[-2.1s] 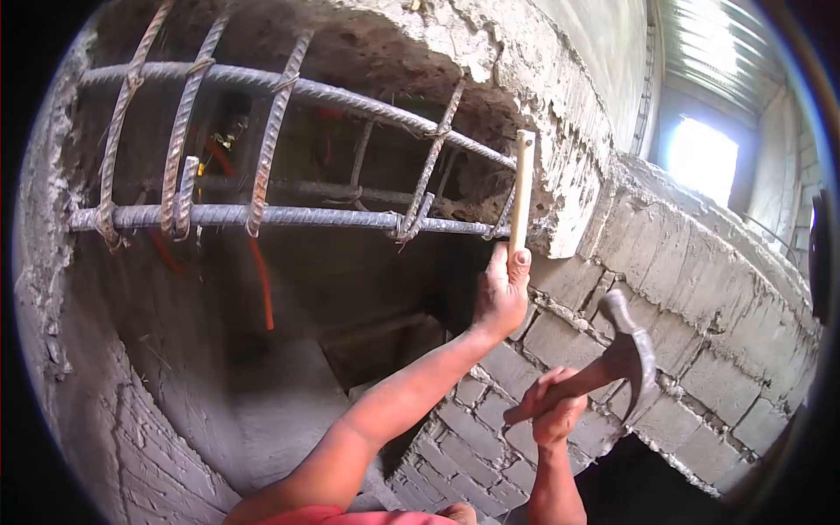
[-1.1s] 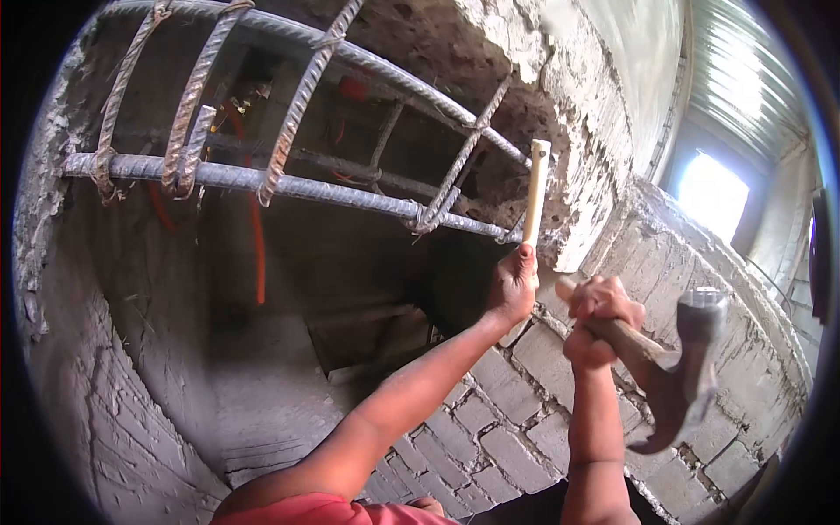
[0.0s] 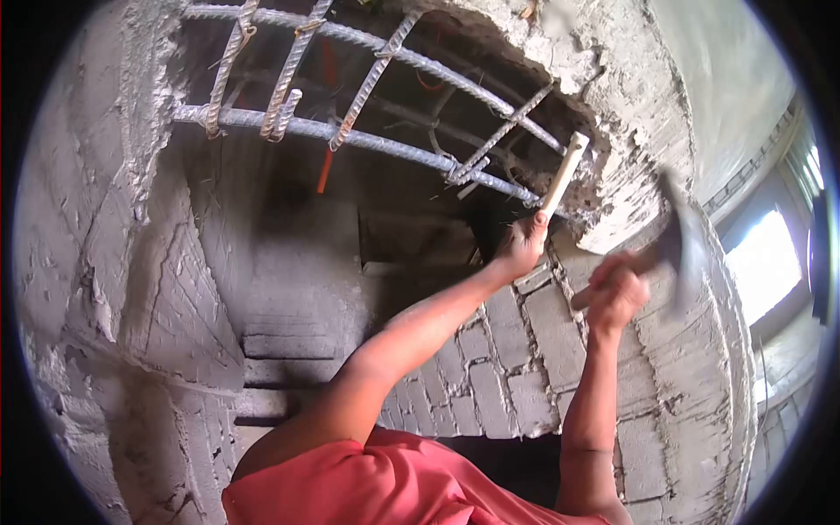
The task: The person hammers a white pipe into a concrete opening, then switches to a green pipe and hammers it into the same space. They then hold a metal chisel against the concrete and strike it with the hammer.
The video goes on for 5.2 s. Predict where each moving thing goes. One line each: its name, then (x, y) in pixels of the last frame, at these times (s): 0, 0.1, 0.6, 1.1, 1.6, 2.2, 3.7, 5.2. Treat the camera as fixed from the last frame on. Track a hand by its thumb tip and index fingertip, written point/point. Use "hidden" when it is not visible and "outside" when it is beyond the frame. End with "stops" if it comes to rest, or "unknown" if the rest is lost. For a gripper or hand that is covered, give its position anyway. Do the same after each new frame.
claw hammer with wooden handle: (652, 255) (679, 325) (664, 394) (637, 281) (611, 221) (637, 362) (611, 319) (602, 224)
left hand: (540, 212)/(539, 240) (542, 212)/(542, 239) (548, 212)/(544, 240) (551, 212)/(546, 236) (551, 209)/(547, 230) (552, 211)/(547, 226) (552, 206)/(544, 227) (560, 200)/(556, 217)
right hand: (627, 265)/(608, 260) (648, 311)/(621, 290) (620, 292)/(611, 290) (599, 262)/(598, 262) (589, 242)/(592, 256) (600, 270)/(595, 274) (570, 322)/(577, 289) (594, 244)/(592, 254)

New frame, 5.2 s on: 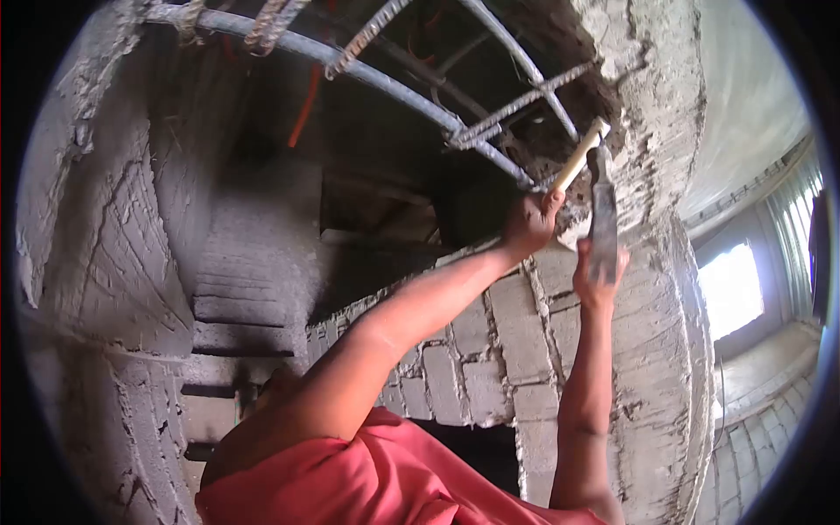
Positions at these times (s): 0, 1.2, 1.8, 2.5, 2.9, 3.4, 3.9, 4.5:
claw hammer with wooden handle: (602, 220) (634, 289) (627, 247) (611, 212) (615, 210) (645, 325) (639, 338) (625, 224)
left hand: (560, 188)/(550, 205) (566, 192)/(551, 216) (559, 193)/(545, 221) (560, 189)/(544, 219) (564, 193)/(547, 222) (562, 191)/(548, 220) (566, 191)/(556, 219) (573, 192)/(565, 212)
right hand: (593, 240)/(586, 250) (610, 253)/(599, 267) (596, 275)/(592, 263) (587, 233)/(579, 242) (593, 238)/(587, 244) (592, 267)/(588, 266) (594, 254)/(600, 264) (592, 249)/(594, 254)

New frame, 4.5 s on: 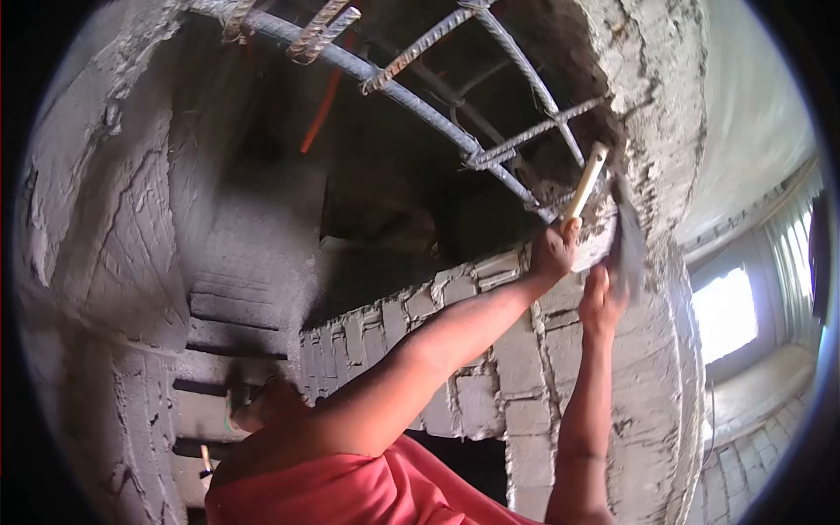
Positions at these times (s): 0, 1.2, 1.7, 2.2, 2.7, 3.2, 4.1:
claw hammer with wooden handle: (623, 247) (653, 273) (649, 404) (626, 315) (591, 226) (585, 254) (480, 370)
left hand: (576, 214)/(567, 233) (579, 217)/(571, 229) (581, 216)/(570, 228) (578, 217)/(570, 229) (576, 222)/(567, 225) (571, 226)/(566, 232) (586, 228)/(578, 250)
right hand: (592, 269)/(593, 274) (614, 278)/(604, 282) (611, 312)/(598, 315) (597, 263)/(600, 265) (589, 254)/(595, 258) (581, 272)/(586, 274) (473, 382)/(464, 378)

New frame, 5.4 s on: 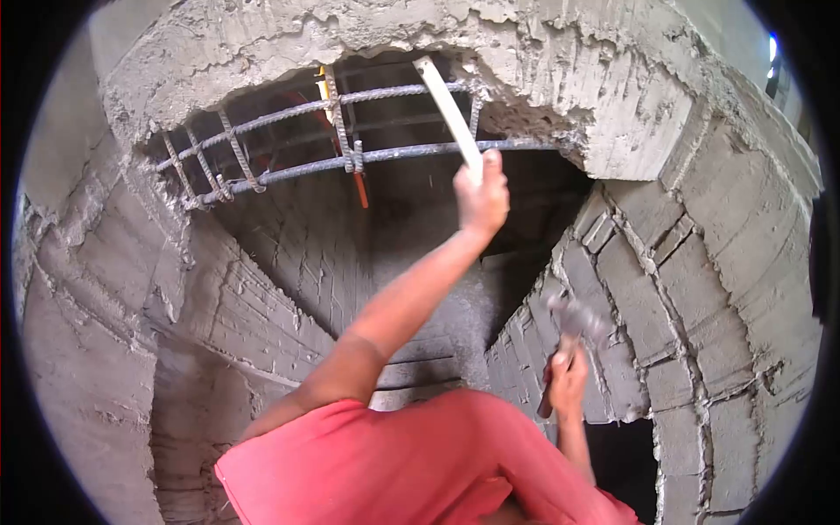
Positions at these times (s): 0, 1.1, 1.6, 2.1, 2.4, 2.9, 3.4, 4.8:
claw hammer with wooden handle: (567, 344) (554, 239) (536, 340) (495, 363) (508, 354) (548, 336) (502, 280) (471, 183)
short white pipe: (454, 122) (401, 200) (415, 180) (417, 132) (405, 114) (403, 106) (412, 97) (404, 94)
left hand: (492, 148)/(490, 170) (427, 216)/(422, 230) (403, 206)/(418, 221) (406, 157)/(410, 161) (394, 148)/(397, 147) (391, 140)/(391, 148) (393, 141)/(401, 143) (397, 149)/(402, 145)
right hand: (561, 349)/(557, 344) (554, 229)/(541, 235) (522, 345)/(525, 342) (483, 380)/(484, 381) (499, 370)/(498, 367) (537, 357)/(535, 352) (468, 304)/(496, 266) (440, 213)/(458, 189)

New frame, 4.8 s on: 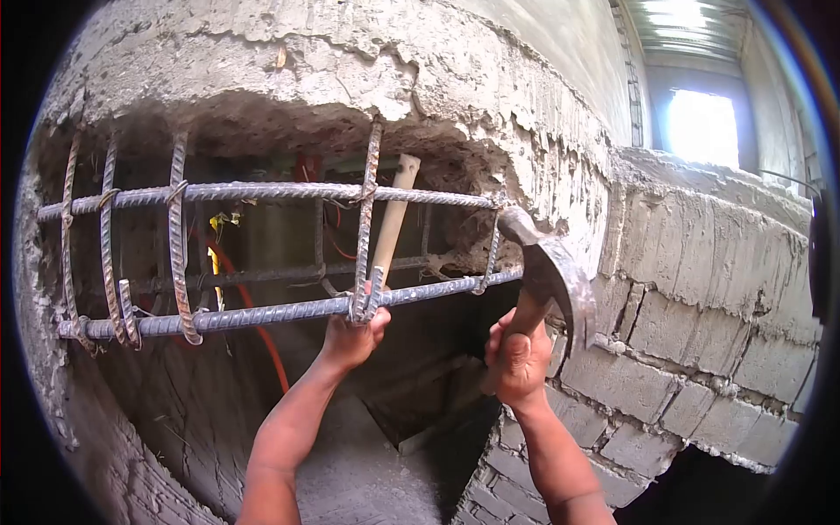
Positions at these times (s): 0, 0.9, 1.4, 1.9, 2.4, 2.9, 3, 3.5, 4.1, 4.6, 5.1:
claw hammer with wooden handle: (535, 297) (538, 310) (528, 286) (496, 222) (524, 237) (541, 259) (610, 395) (563, 317) (561, 265) (605, 352) (583, 325)
short white pipe: (391, 226) (395, 231) (406, 232) (402, 245) (411, 240) (401, 238) (405, 237) (404, 240) (392, 246) (396, 236) (403, 256)
left hand: (382, 300)/(385, 295) (382, 291)/(389, 296) (385, 289)/(389, 296) (381, 294)/(386, 286) (390, 288)/(390, 285) (391, 284)/(378, 289) (391, 285)/(379, 293) (389, 284)/(385, 280) (385, 284)/(380, 287) (389, 281)/(386, 282) (378, 305)/(376, 306)
right hand: (521, 339)/(499, 321) (518, 352)/(498, 332) (507, 323)/(501, 299) (482, 271)/(499, 266) (520, 278)/(525, 291) (509, 313)/(512, 289) (562, 389)/(526, 319) (513, 318)/(507, 304) (531, 311)/(521, 307) (582, 338)/(545, 334) (557, 363)/(549, 349)

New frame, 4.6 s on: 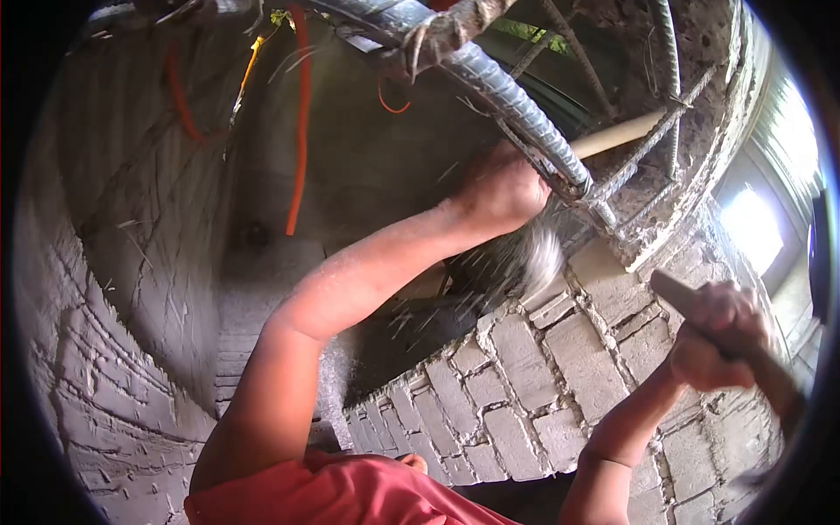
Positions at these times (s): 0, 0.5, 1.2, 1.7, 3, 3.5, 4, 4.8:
claw hammer with wooden handle: (764, 367) (690, 326) (658, 358) (634, 307) (695, 342) (672, 338) (647, 232) (631, 284)
short white pipe: (610, 138) (577, 153) (572, 139) (586, 147) (588, 163) (577, 144) (581, 144) (567, 155)
left hand: (574, 172)/(557, 167) (528, 184)/(518, 182) (528, 166)/(529, 159) (549, 186)/(545, 175) (545, 182)/(556, 171) (527, 176)/(534, 170) (545, 187)/(544, 187) (546, 192)/(550, 185)
right hand: (753, 350)/(729, 330) (673, 346)/(646, 326) (640, 364)/(625, 325) (595, 306)/(607, 307) (681, 329)/(665, 306) (656, 291)/(659, 284) (651, 246)/(659, 242) (644, 272)/(664, 253)

